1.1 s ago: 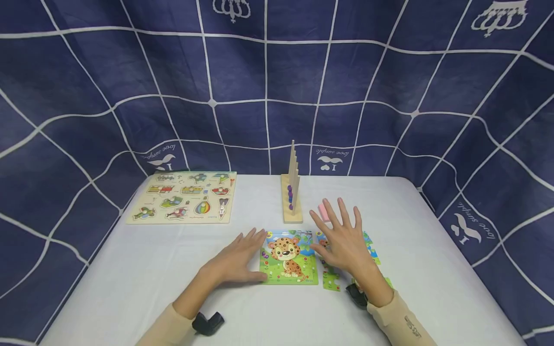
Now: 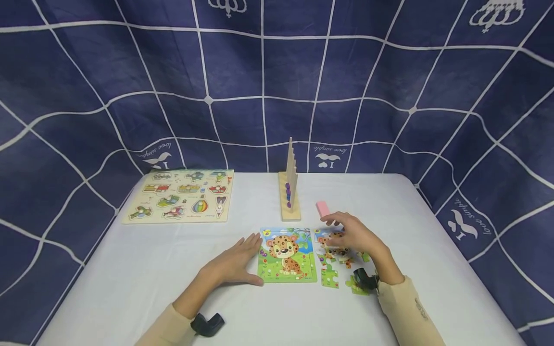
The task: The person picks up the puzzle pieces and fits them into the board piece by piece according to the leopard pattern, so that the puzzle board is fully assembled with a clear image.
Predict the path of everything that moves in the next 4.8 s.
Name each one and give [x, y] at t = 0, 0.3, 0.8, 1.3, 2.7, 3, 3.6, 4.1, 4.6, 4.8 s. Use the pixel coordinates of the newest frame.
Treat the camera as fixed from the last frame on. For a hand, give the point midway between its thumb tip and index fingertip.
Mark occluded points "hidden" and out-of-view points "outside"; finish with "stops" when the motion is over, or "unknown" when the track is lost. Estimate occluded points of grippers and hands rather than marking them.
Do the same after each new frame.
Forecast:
puzzle piece with sun and leopard ear: [323, 235] [323, 235] [324, 237] [323, 236] [322, 235] [315, 237] [291, 241] [275, 239] [271, 237] [270, 237]
right hand: [321, 233] [323, 237] [322, 239] [322, 241] [323, 239] [315, 240] [290, 244] [278, 244] [271, 243] [269, 243]

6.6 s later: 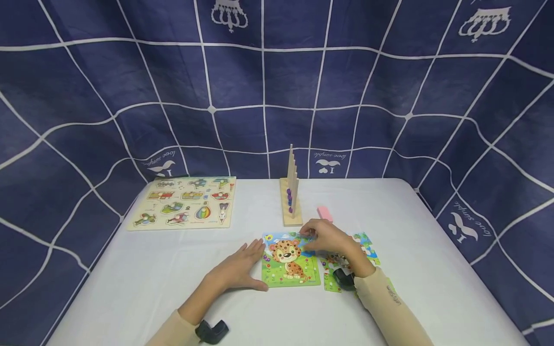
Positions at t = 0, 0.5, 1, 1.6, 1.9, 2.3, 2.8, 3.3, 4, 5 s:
puzzle piece with spotted leopard forehead: [341, 238] [341, 238] [341, 238] [341, 239] [341, 239] [341, 239] [341, 239] [338, 237] [328, 236] [297, 239]
right hand: [299, 244] [320, 241] [339, 241] [345, 244] [345, 243] [346, 244] [347, 243] [343, 241] [333, 240] [301, 242]

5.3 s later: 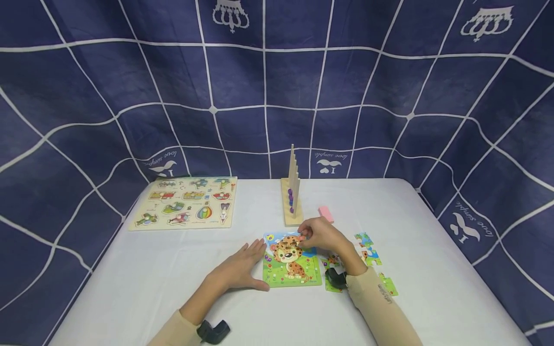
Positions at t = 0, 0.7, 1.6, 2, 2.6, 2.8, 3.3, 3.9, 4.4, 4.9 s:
right hand: [296, 243] [291, 246] [288, 246] [284, 247] [282, 248] [282, 248] [282, 248] [291, 247] [309, 247] [328, 249]

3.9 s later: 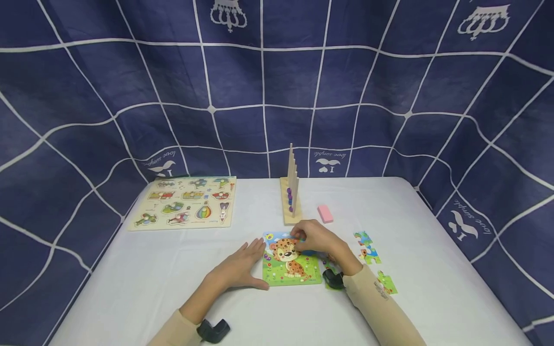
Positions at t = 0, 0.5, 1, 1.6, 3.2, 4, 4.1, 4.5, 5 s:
right hand: [291, 246] [308, 246] [327, 247] [347, 248] [363, 242] stops

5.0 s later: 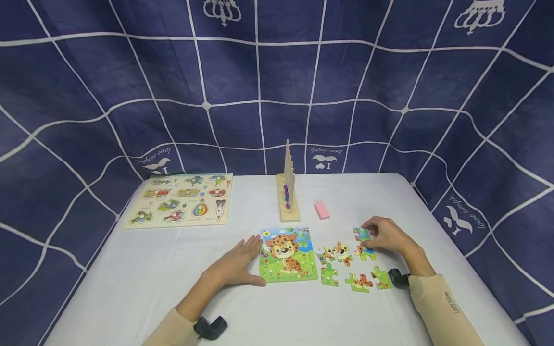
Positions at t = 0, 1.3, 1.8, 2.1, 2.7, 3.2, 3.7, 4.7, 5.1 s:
puzzle piece with blue sky and leaves: [362, 234] [357, 233] [344, 231] [333, 231] [308, 233] [302, 235] stops
right hand: [362, 239] [355, 238] [342, 236] [330, 236] [305, 238] [297, 241] stops

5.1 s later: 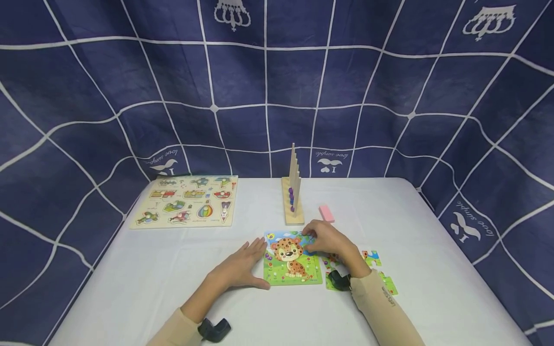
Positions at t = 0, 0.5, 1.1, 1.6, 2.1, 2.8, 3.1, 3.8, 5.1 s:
puzzle piece with flowers and leopard cheek: [330, 259] [330, 259] [330, 259] [330, 259] [330, 259] [330, 257] [331, 258] [333, 254] [319, 251]
right hand: [300, 245] [302, 245] [303, 243] [308, 242] [321, 252] [331, 262] [334, 265] [336, 261] [322, 257]

